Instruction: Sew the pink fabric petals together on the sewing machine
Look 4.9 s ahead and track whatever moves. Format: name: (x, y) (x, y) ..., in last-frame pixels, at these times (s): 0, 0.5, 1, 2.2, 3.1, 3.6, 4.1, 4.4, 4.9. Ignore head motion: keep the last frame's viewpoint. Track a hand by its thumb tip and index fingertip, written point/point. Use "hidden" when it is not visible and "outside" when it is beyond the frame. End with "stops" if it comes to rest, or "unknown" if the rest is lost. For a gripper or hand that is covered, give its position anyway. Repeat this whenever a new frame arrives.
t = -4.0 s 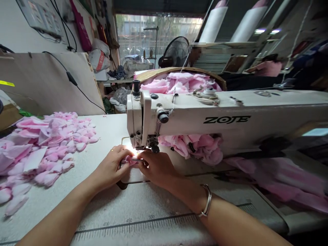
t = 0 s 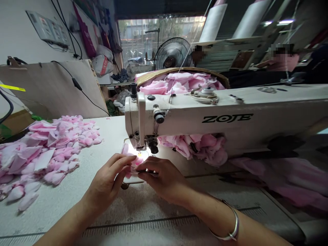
pink fabric piece: (129, 156) (131, 156) (140, 162) (138, 160) (136, 156) (134, 156) (137, 159) (138, 157) (139, 156)
small pink fabric petal: (136, 163) (137, 163) (146, 162) (140, 161) (141, 160) (140, 159) (140, 161) hidden hidden
metal tweezers: (147, 172) (146, 171) (155, 162) (147, 162) hidden hidden hidden hidden hidden
left hand: (126, 167)/(136, 157) (128, 167)/(136, 157) (136, 162)/(135, 161) (134, 160)/(134, 162) (132, 162)/(141, 163) (135, 165)/(139, 168) (137, 161)/(139, 160) (139, 163)/(143, 160) (139, 163)/(144, 159)
right hand: (141, 173)/(134, 173) (144, 171)/(139, 173) (157, 165)/(159, 168) (152, 166)/(157, 173) (151, 164)/(154, 168) (149, 165)/(150, 170) (151, 165)/(152, 171) (151, 164)/(153, 172) (152, 162)/(157, 169)

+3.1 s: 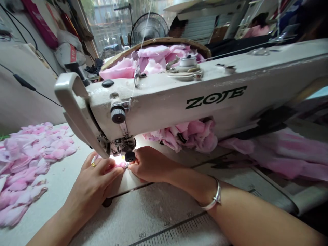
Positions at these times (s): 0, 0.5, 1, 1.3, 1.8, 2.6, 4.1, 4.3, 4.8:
left hand: (112, 171)/(124, 169) (117, 173)/(122, 175) (118, 167)/(121, 165) (120, 169)/(126, 164) (120, 169)/(127, 163) (121, 168)/(125, 165) (119, 176)/(128, 166) (119, 177)/(128, 165) (118, 165)/(120, 165)
right hand: (135, 168)/(139, 173) (133, 169)/(135, 174) (135, 168)/(137, 175) (135, 167)/(138, 176) (136, 165)/(142, 172) (135, 162)/(137, 170) (136, 162)/(138, 164) (136, 160)/(139, 163) (139, 157)/(140, 157)

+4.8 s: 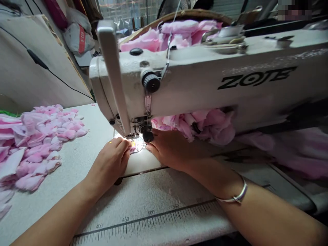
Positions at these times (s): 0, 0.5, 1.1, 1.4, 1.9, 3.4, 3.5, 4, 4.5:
metal tweezers: (144, 145) (137, 148) (141, 150) (141, 149) (135, 152) (137, 156) (137, 156) (138, 153) (139, 152)
left hand: (129, 149)/(131, 149) (126, 145)/(125, 147) (134, 153)/(136, 153) (133, 152)/(134, 152) (128, 149)/(130, 148) (132, 151)/(133, 153) (133, 151)/(133, 153) (120, 148)/(126, 143) (125, 150)/(127, 149)
right hand: (150, 143)/(150, 143) (149, 145)/(146, 151) (151, 149)/(148, 152) (152, 146)/(148, 150) (146, 148)/(145, 152) (142, 155)/(143, 158) (143, 155)/(143, 157) (146, 149)/(145, 152) (143, 151)/(145, 152)

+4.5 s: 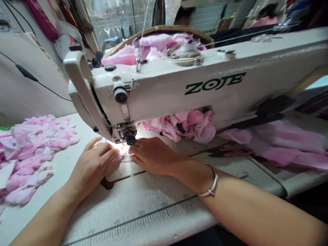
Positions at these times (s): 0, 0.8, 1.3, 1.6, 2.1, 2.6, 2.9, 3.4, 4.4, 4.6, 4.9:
pink fabric piece: (118, 150) (121, 149) (120, 149) (122, 149) (120, 151) (119, 146) (115, 145) (113, 146) (111, 145) (110, 144) (112, 148)
metal tweezers: (129, 156) (128, 160) (129, 158) (129, 155) (127, 159) (129, 160) (133, 152) (132, 153) (131, 146) stops
left hand: (115, 154)/(118, 154) (117, 158)/(123, 159) (120, 158)/(126, 157) (119, 155)/(122, 153) (117, 155)/(121, 154) (122, 154)/(121, 157) (121, 159)/(123, 158) (120, 161)/(126, 161) (119, 163)/(129, 156) (118, 161)/(125, 155) (105, 156)/(110, 153)
right hand: (133, 154)/(135, 155) (134, 158)/(136, 162) (136, 156)/(135, 159) (135, 153)/(136, 155) (137, 156)/(134, 159) (132, 158)/(135, 161) (138, 152)/(139, 153) (142, 151)/(141, 154) (139, 145)/(141, 148) stops

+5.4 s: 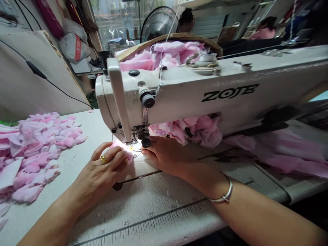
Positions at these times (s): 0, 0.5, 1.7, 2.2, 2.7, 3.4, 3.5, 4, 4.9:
metal tweezers: (139, 151) (137, 152) (136, 157) (136, 158) (139, 151) (140, 149) (140, 150) (139, 148) (143, 149)
left hand: (121, 164)/(130, 162) (124, 166)/(130, 164) (124, 158)/(131, 156) (126, 162)/(134, 155) (126, 165)/(136, 156) (125, 165)/(137, 156) (125, 165)/(136, 156) (127, 161)/(134, 154) (126, 157)/(132, 154)
right hand: (145, 149)/(146, 152) (139, 152)/(141, 153) (146, 154)/(143, 158) (145, 156)/(142, 159) (143, 151)/(144, 151) (143, 148)/(145, 150) (143, 147)/(146, 149) (145, 146)/(146, 148) (148, 149)/(147, 149)

